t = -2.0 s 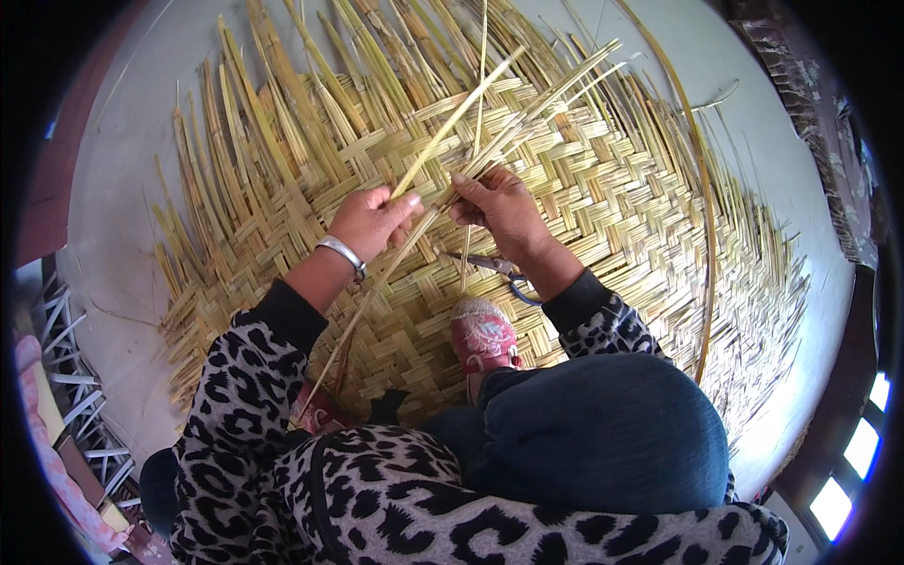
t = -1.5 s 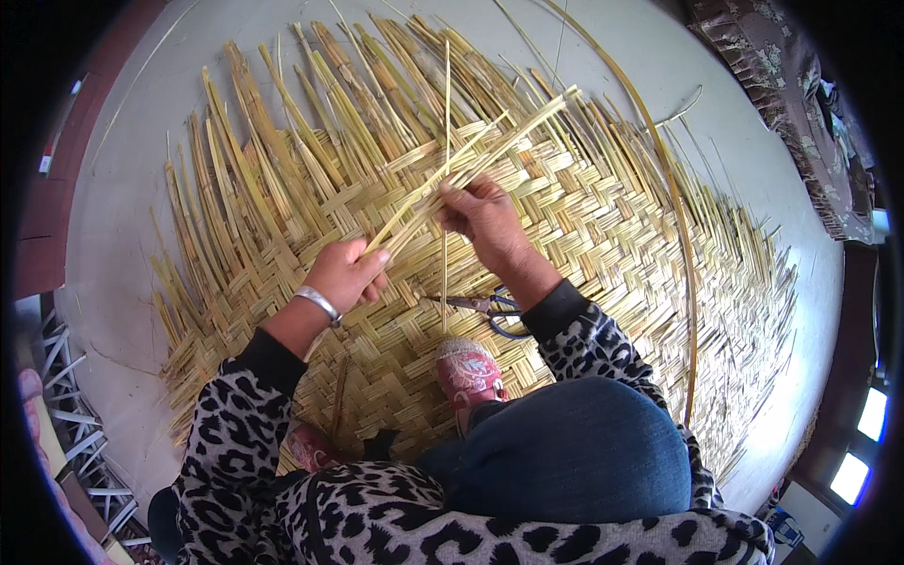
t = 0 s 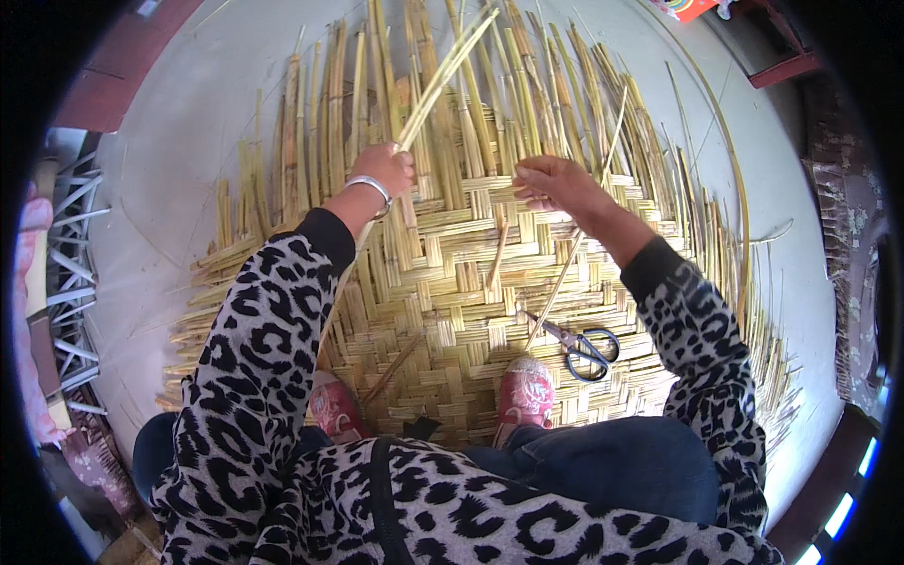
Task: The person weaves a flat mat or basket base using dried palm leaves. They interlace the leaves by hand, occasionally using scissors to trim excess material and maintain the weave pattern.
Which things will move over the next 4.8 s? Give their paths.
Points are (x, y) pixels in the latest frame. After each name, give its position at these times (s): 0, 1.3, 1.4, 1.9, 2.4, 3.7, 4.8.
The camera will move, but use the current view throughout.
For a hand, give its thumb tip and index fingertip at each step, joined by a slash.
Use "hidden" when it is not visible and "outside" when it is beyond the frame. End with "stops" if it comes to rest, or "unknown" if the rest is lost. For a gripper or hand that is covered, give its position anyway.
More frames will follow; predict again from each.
bundle of dried palm leaf strips: (393, 155) (400, 171) (400, 171) (397, 173) (395, 177) (462, 155) (471, 176)
left hand: (404, 161)/(405, 158) (409, 133)/(420, 139) (415, 130)/(427, 139) (411, 133)/(423, 137) (400, 136)/(413, 135) (398, 165)/(388, 178) (381, 191)/(362, 192)
right hand: (520, 169)/(517, 168) (491, 125)/(499, 132) (495, 128)/(504, 131) (488, 120)/(495, 126) (489, 92)/(477, 97) (543, 135)/(541, 136) (568, 162)/(567, 166)

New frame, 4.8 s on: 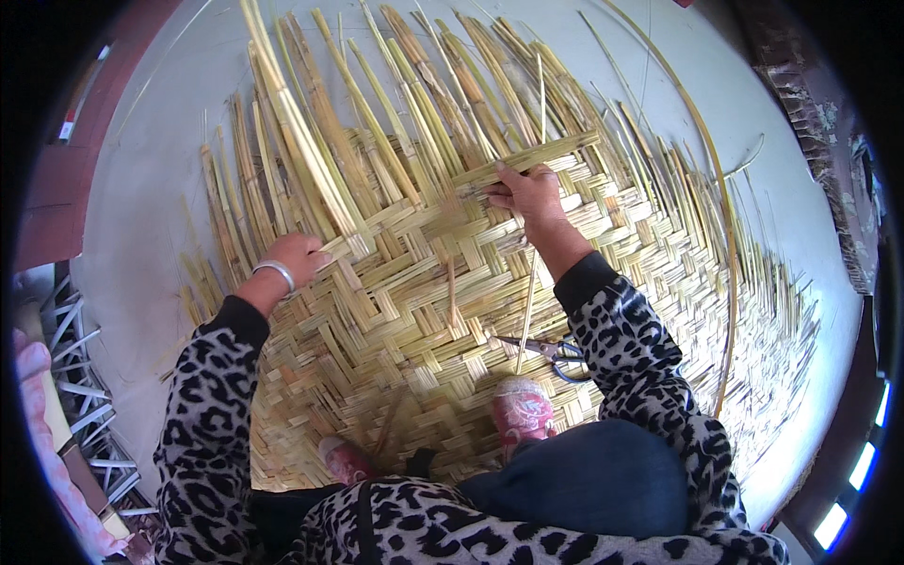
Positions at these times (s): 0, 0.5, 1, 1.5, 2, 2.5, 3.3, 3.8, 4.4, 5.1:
bundle of dried palm leaf strips: (403, 213) (410, 209) (481, 171) (453, 159) (468, 163) (482, 169) (489, 174) (544, 150) (546, 141) (546, 136)
single thin palm strip: (534, 261) (534, 261) (534, 261) (534, 261) (563, 219) (582, 229) stops
left hand: (324, 255)/(307, 261) (359, 219)/(343, 210) (485, 181)/(466, 180) (461, 164)/(448, 180) (474, 170)/(457, 178) (481, 180)/(461, 185) (486, 170)/(473, 156) (551, 160)/(538, 150) (561, 149)/(538, 146) (553, 139)/(534, 140)
right hand: (497, 164)/(498, 167) (525, 151)/(512, 149) (537, 158)/(524, 145) (488, 140)/(500, 130) (494, 133)/(488, 124) (533, 132)/(529, 127) (541, 146)/(544, 147) (589, 140)/(582, 129) (546, 87)/(551, 95) (537, 87)/(537, 84)

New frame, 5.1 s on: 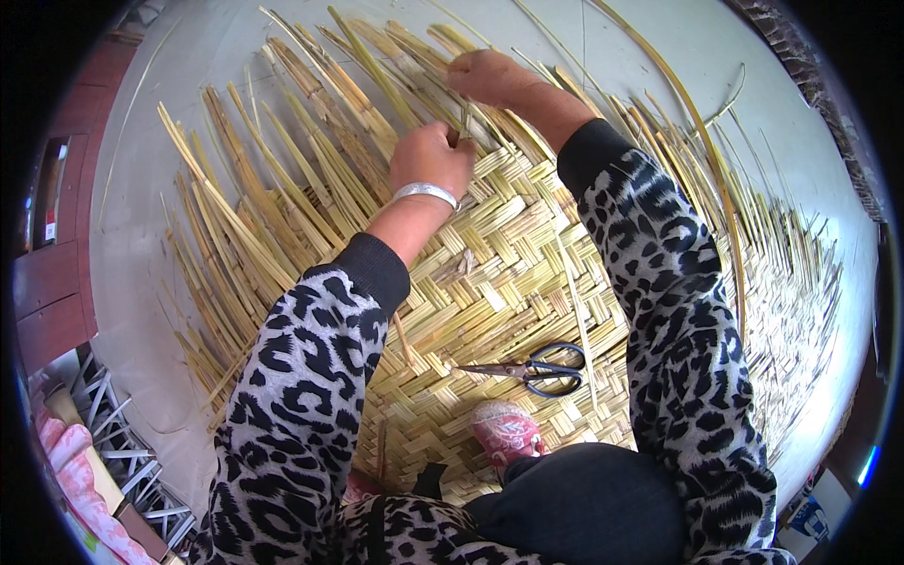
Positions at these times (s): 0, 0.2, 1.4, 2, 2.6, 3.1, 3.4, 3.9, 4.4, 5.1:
bundle of dried palm leaf strips: (459, 141) (459, 139) (445, 148) (387, 219) (376, 226) (347, 254) stops
single thin palm strip: (559, 243) (557, 238) (538, 211) (535, 213) (535, 216) (539, 225) (538, 221) (543, 221) hidden hidden
left hand: (472, 141)/(453, 147) (471, 142)/(454, 148) (458, 137)/(452, 146) (447, 147)/(444, 132) (448, 158)/(447, 154) (428, 220)/(413, 194) (418, 228)/(407, 195) (426, 234)/(415, 203) (414, 277)/(378, 240) (371, 336)/(348, 301)
right hand: (446, 83)/(451, 77) (447, 79)/(457, 74) (439, 86)/(452, 90) (449, 99)/(467, 85) (460, 116)/(477, 93) (466, 137)/(483, 98) (466, 140)/(483, 98) (477, 142)/(494, 99) (488, 135)/(487, 93) (454, 294)/(431, 261)

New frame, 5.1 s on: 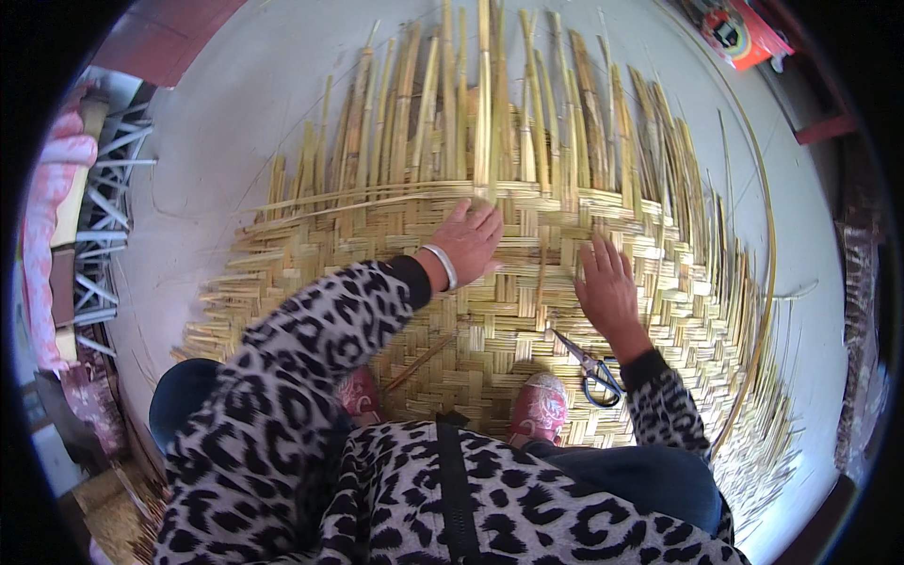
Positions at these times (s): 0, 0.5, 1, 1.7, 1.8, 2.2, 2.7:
dark-handled scissors: (590, 367) (600, 364) (627, 379) (264, 263) (255, 264) (234, 258) (317, 271)
bundle of dried palm leaf strips: (438, 191) (424, 191) (433, 187) (378, 194) (366, 196) (329, 207) (308, 207)
left hand: (498, 262)/(501, 224) (269, 211)/(275, 218) (269, 197)/(273, 199) (218, 221)/(223, 231) (216, 224)/(221, 233) (216, 227)/(220, 232) (256, 247)/(267, 256)
right hand: (581, 279)/(588, 246) (615, 400)/(620, 379) (649, 406)/(646, 389) (253, 272)/(277, 270) (238, 270)/(266, 274) (218, 252)/(240, 270) (306, 284)/(330, 276)

